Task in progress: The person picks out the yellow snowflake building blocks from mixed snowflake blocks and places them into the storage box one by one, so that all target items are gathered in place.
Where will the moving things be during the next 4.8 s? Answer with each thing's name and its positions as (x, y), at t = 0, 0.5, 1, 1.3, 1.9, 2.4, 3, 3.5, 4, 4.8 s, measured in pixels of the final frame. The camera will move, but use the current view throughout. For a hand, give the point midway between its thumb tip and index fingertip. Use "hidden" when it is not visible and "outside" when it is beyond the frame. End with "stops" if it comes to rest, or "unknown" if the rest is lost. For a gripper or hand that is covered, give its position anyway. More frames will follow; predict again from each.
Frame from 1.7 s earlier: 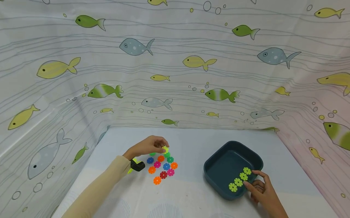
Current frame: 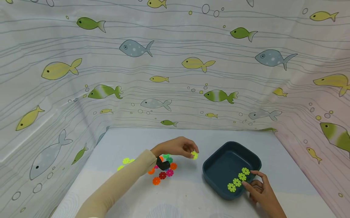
yellow snowflake block: (195, 155) (204, 159) (212, 162) (217, 167) (224, 173) (227, 178) (226, 182) (224, 185) (223, 188) (224, 188)
left hand: (192, 156) (203, 161) (210, 164) (215, 168) (223, 175) (226, 180) (225, 183) (222, 186) (222, 187) (224, 172)

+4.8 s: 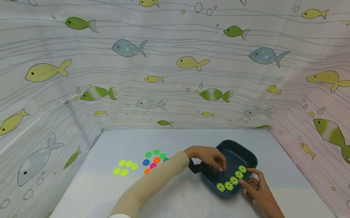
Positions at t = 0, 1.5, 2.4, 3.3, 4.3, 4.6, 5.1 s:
left hand: (221, 171) (180, 158) (154, 157) (132, 166) (131, 167) (133, 164) (137, 162)

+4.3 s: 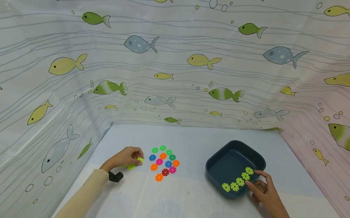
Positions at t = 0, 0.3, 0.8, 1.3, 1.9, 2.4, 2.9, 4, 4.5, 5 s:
yellow snowflake block: (141, 160) (142, 159) (146, 157) (151, 155) (159, 153) (165, 151) (171, 150) (187, 149) (198, 150) (208, 149)
left hand: (138, 162) (140, 159) (144, 157) (148, 156) (156, 154) (162, 151) (168, 151) (185, 150) (196, 151) (206, 151)

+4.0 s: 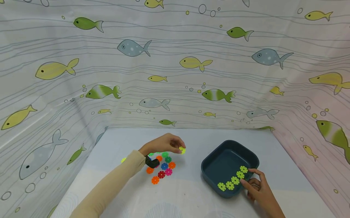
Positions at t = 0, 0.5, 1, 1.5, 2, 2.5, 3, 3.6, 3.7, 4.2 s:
yellow snowflake block: (183, 150) (193, 150) (203, 149) (213, 152) (219, 157) (224, 164) (223, 175) (219, 178) stops
left hand: (180, 151) (191, 152) (201, 151) (211, 153) (217, 158) (224, 166) (223, 176) (218, 180) stops

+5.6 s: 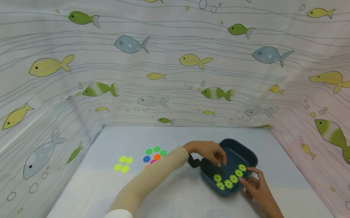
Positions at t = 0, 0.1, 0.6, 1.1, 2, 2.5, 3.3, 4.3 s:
left hand: (219, 167) (218, 164) (202, 155) (184, 154) (149, 153) (132, 155) (121, 159) (119, 157)

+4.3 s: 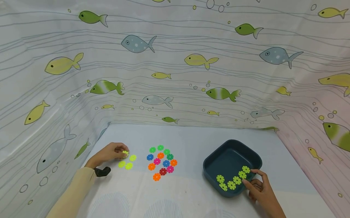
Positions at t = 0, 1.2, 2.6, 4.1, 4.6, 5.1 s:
yellow snowflake block: (125, 152) (142, 148) (165, 152) (196, 154) (205, 154) (213, 156)
left hand: (123, 154) (139, 148) (161, 153) (194, 154) (203, 155) (212, 158)

